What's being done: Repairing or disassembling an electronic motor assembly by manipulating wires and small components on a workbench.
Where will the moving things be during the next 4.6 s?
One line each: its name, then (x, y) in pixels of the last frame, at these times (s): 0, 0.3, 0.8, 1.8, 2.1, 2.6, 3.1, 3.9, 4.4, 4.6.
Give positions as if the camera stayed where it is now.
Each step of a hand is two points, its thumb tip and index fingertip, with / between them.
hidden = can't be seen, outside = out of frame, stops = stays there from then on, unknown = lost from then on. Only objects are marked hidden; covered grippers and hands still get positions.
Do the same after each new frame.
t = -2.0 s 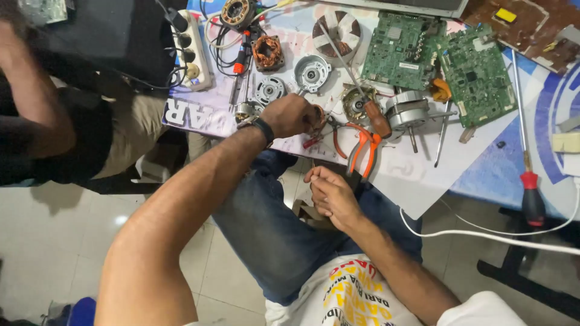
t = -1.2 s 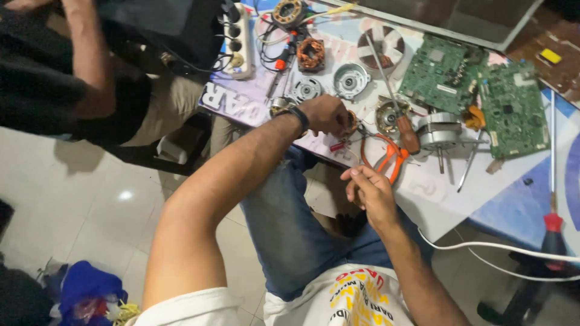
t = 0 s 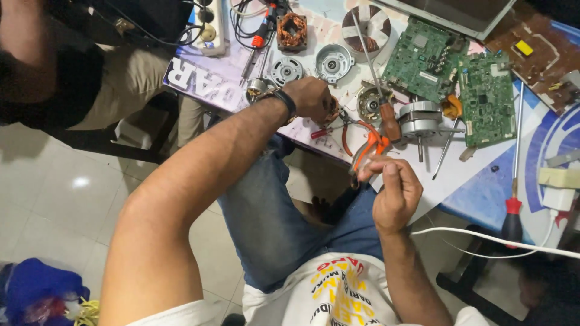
thin copper wire strand: (364, 166) (332, 169) (321, 169) (312, 153) (314, 153) (323, 163) (322, 142) (378, 92) (360, 122) (353, 126)
left hand: (322, 119)/(325, 112) (322, 122)/(326, 114) (319, 120)/(325, 115) (320, 117)/(326, 114) (320, 119)/(327, 115) (320, 121)/(327, 116) (327, 113)/(328, 108) (383, 69)/(378, 84) (318, 117)/(326, 117) (320, 122)/(327, 120)
right hand: (390, 163)/(370, 167) (349, 135)/(337, 147) (321, 146)/(316, 157) (331, 127)/(333, 141) (336, 123)/(338, 137) (328, 139)/(326, 149) (318, 131)/(319, 143) (365, 103)/(355, 109) (383, 120)/(370, 120) (365, 128)/(356, 124)

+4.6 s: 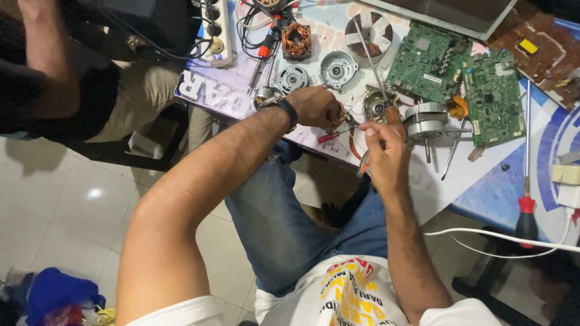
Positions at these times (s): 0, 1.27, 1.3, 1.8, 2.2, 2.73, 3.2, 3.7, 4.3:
thin copper wire strand: (360, 128) (343, 149) (343, 149) (356, 144) (352, 146) (353, 145) (323, 160) (326, 161) (334, 179)
right hand: (371, 129)/(362, 126) (348, 149)/(340, 148) (347, 150)/(340, 149) (361, 147)/(354, 143) (357, 149)/(348, 146) (360, 149)/(352, 145) (328, 167)/(321, 163) (330, 170)/(325, 165) (353, 182)/(344, 178)

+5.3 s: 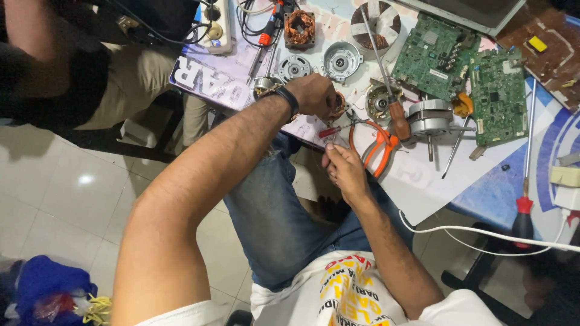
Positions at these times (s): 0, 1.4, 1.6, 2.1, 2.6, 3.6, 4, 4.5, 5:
thin copper wire strand: (332, 142) (323, 136) (324, 135) (336, 128) (323, 139) (324, 156) (323, 156) (323, 155) (331, 150)
right hand: (329, 146)/(322, 163) (321, 138)/(315, 157) (323, 139)/(317, 157) (337, 130)/(330, 147) (319, 143)/(313, 147) (336, 130)/(333, 136) (338, 128)/(335, 133) (334, 130)/(332, 136) (340, 127)/(338, 131)

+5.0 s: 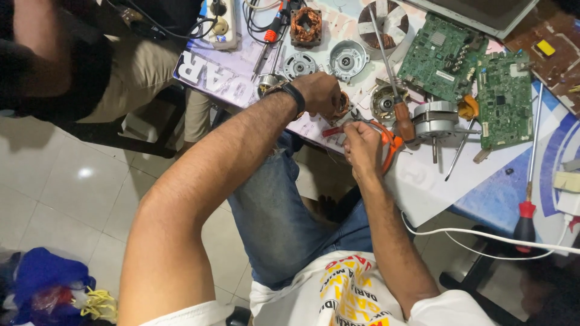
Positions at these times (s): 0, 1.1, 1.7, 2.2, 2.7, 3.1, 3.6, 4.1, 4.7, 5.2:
thin copper wire strand: (336, 149) (341, 121) (345, 113) hidden hidden hidden hidden hidden hidden hidden
right hand: (346, 126)/(343, 130) (335, 121)/(337, 127) (336, 116)/(341, 111) (368, 90)/(362, 92) (369, 136)/(366, 129) (326, 168)/(313, 170) (325, 160)/(311, 158) (316, 151)/(304, 150) (324, 163)/(312, 163) (348, 160)/(334, 156)

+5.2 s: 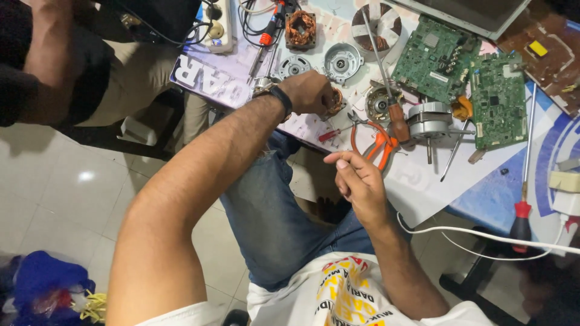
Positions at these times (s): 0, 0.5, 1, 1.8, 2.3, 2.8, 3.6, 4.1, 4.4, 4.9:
small copper-wound motor stator: (332, 101) (331, 103) (335, 104) (336, 99) (338, 99) (338, 99) (342, 103) (343, 107) (340, 110) (334, 101)
thin copper wire strand: hidden (342, 210) (331, 216) (338, 157) (342, 128) (341, 116) hidden hidden hidden (348, 102)
left hand: (324, 112)/(331, 108) (325, 106)/(330, 107) (330, 104)/(335, 106) (331, 107)/(339, 105) (330, 104)/(339, 104) (332, 103)/(337, 104) (341, 101)/(336, 101) (344, 101)/(340, 99) (343, 103)/(341, 99) (347, 93)/(351, 90)
right hand: (341, 161)/(327, 157) (337, 173)/(325, 168) (338, 190)/(335, 163) (402, 205)/(383, 207) (338, 129)/(337, 138) (338, 125)/(332, 128) (332, 114)/(335, 121) (334, 119)/(335, 120) (330, 116)/(335, 120) (349, 111)/(351, 104)

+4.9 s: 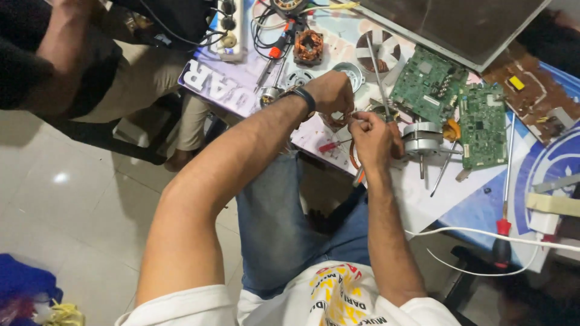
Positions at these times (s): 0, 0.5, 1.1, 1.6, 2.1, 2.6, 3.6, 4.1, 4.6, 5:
thin copper wire strand: (352, 116) (358, 112) (371, 143) (357, 141) hidden hidden (339, 161) (351, 164) (352, 163) (346, 161)
left hand: (350, 109)/(353, 106) (352, 94)/(359, 98) (329, 121)/(340, 121) (335, 122)/(342, 120) (338, 123)/(344, 121) (338, 126)/(342, 122) (335, 125)/(341, 123) (332, 124)/(339, 123) (337, 125)/(343, 121) (346, 125)/(342, 122)
right hand: (352, 124)/(354, 118) (366, 109)/(363, 112) (410, 121)/(404, 127) (361, 139)/(356, 140) (346, 149)/(340, 148) (349, 165)/(336, 157) (343, 164)/(337, 164) (355, 165)/(348, 165) (356, 169)/(345, 165) (349, 168)/(340, 162)

